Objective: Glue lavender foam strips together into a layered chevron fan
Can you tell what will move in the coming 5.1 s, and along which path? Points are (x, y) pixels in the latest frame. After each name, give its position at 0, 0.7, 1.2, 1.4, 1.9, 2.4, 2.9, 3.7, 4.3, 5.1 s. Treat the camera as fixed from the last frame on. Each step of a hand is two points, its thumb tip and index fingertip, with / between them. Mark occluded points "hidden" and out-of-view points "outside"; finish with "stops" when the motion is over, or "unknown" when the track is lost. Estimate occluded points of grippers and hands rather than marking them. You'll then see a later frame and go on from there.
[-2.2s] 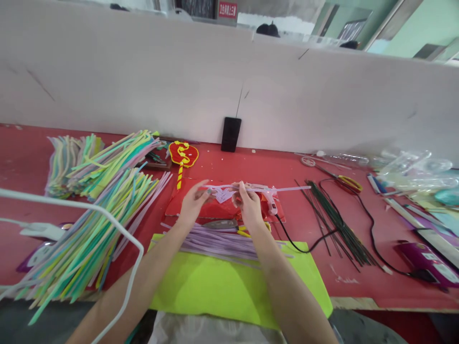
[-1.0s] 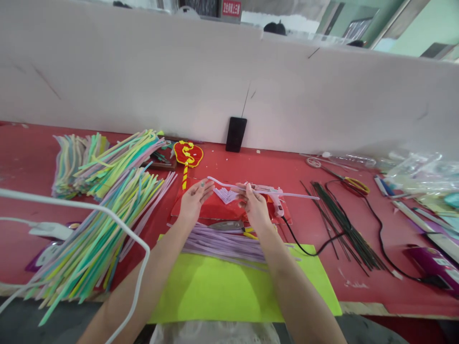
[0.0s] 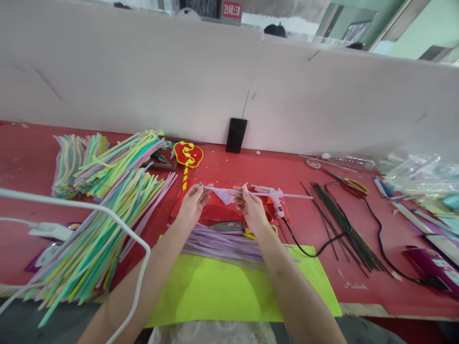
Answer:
long lavender strip: (255, 194) (243, 195) (240, 197) (242, 197) (238, 193) (244, 196) (249, 199) (249, 198) (260, 189) (269, 190)
left hand: (204, 185)/(201, 189) (217, 193)/(216, 189) (213, 190)/(211, 190) (213, 189)/(211, 189) (217, 191)/(215, 188) (222, 196)/(220, 195) (221, 196)/(221, 194) (223, 194)/(219, 191) (216, 189)/(213, 196) (230, 203)/(232, 214)
right hand: (243, 187)/(234, 189) (239, 189)/(229, 191) (234, 191)/(226, 194) (234, 191)/(226, 193) (237, 189)/(230, 191) (229, 195)/(228, 198) (228, 197)/(227, 197) (231, 195)/(229, 196) (250, 186)/(247, 190) (253, 184)/(251, 188)

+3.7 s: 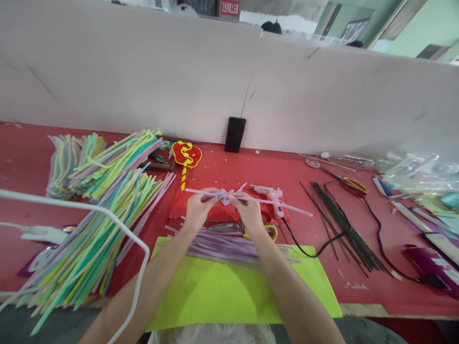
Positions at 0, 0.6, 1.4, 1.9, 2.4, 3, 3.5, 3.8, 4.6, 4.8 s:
long lavender strip: (248, 199) (260, 190) (268, 190) (274, 196) (260, 195) (255, 192) (261, 189) stops
left hand: (222, 195)/(218, 192) (215, 190)/(212, 197) (229, 204)/(231, 215) (226, 193)/(229, 191) (229, 193)/(228, 195) (230, 196)/(226, 196) (226, 193)/(225, 195) (231, 197)/(228, 194) (232, 200)/(231, 199) (233, 200)/(232, 198)
right hand: (230, 195)/(228, 197) (249, 187)/(247, 190) (252, 185)/(250, 189) (252, 188)/(248, 192) (241, 192)/(236, 199) (246, 191)/(240, 197) (254, 187)/(246, 194) (248, 190)/(241, 195) (247, 189)/(242, 196) (245, 190)/(241, 199)

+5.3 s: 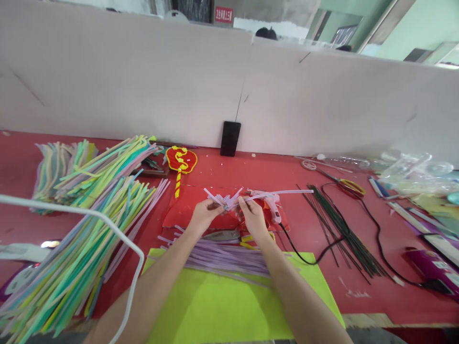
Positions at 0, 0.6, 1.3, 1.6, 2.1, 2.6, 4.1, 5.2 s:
long lavender strip: (255, 197) (252, 198) (245, 205) (247, 199) (234, 189) (234, 188) (237, 203) (238, 201)
pink hot glue gun: (271, 201) (271, 201) (271, 201) (271, 201) (279, 199) stops
left hand: (228, 207)/(226, 205) (233, 211)/(232, 216) (233, 215)/(233, 219) (232, 212)/(231, 216) (226, 202)/(225, 208) (227, 202)/(226, 208) (214, 207)/(214, 198) (233, 229)/(230, 210)
right hand: (239, 197)/(235, 206) (240, 197)/(234, 205) (252, 192)/(247, 203) (271, 187)/(258, 198) unknown

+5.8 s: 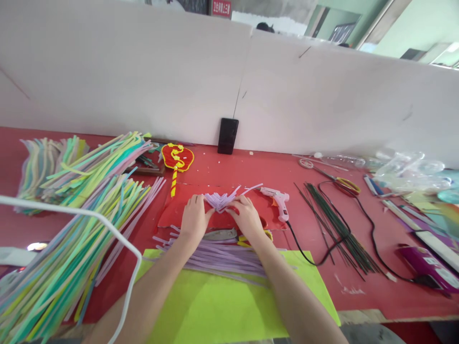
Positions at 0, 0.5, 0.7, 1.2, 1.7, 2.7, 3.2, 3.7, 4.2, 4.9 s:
long lavender strip: (231, 203) (230, 203) (230, 203) (229, 204) (230, 203) (230, 204) (232, 202) (227, 193) (230, 196) (243, 202)
left hand: (210, 208)/(207, 200) (200, 201)/(206, 186) (201, 201)/(206, 186) (200, 202)/(206, 188) (206, 202)/(209, 192) (199, 199)/(199, 193) (205, 195)/(206, 199) (221, 201)/(217, 200) (226, 207)/(223, 205) (227, 206)/(221, 201)
right hand: (228, 208)/(225, 207) (228, 209)/(222, 209) (228, 210)/(222, 210) (226, 210)/(222, 212) (227, 210)/(222, 212) (225, 213)/(221, 213) (226, 209)/(220, 211) (232, 201)/(231, 201) stops

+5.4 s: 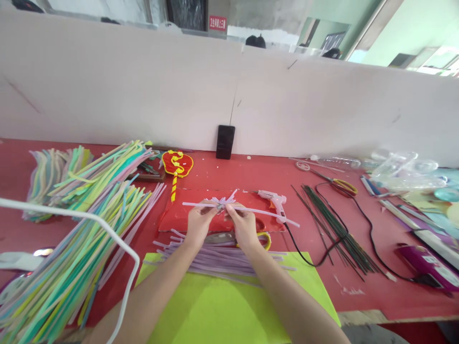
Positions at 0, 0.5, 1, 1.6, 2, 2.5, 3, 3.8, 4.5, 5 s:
long lavender strip: (241, 208) (243, 205) (241, 199) (246, 196) (239, 201) (240, 205) (242, 205) (221, 182) (226, 183) (228, 188)
left hand: (221, 206)/(218, 206) (219, 204)/(216, 204) (230, 217)/(227, 214) (228, 211)/(229, 213) (227, 211)/(227, 216) (227, 213)/(226, 220) (227, 214)/(226, 220) (200, 193)/(202, 196) (208, 196)/(211, 200) (216, 200)/(218, 205)
right hand: (227, 206)/(225, 210) (231, 202)/(229, 208) (235, 201)/(233, 207) (233, 201)/(231, 205) (242, 196)/(237, 201) (261, 192)/(258, 187) (269, 192)/(269, 183) (244, 196)/(240, 203) (225, 212)/(220, 211) (230, 209)/(225, 197)

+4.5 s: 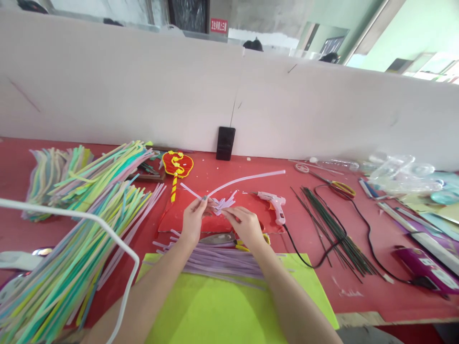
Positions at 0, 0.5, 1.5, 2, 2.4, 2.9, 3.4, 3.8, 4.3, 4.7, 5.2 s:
long lavender strip: (226, 184) (228, 189) (231, 203) (229, 206) (230, 205) (223, 207) (223, 211) (227, 196) (227, 196) (225, 197) (223, 202)
lavender chevron fan: (220, 205) (220, 205) (220, 205) (219, 205) (221, 205) (216, 204) (211, 206) stops
left hand: (209, 197)/(211, 201) (216, 201)/(218, 206) (203, 195)/(206, 206) (206, 200)/(205, 201) (210, 207)/(217, 197) (205, 209)/(214, 199) (202, 205)/(201, 205) (230, 246)/(222, 240) (235, 272)/(236, 271) (248, 271)/(242, 262) (212, 214)/(210, 223)
right hand: (225, 213)/(220, 212) (230, 210)/(225, 198) (231, 208)/(227, 206) (227, 211)/(224, 211) (228, 214)/(225, 211) (221, 216)/(218, 211) (227, 212)/(223, 205) (232, 206)/(223, 200) (231, 203)/(224, 195) (229, 205)/(222, 196) (221, 207)/(220, 203)

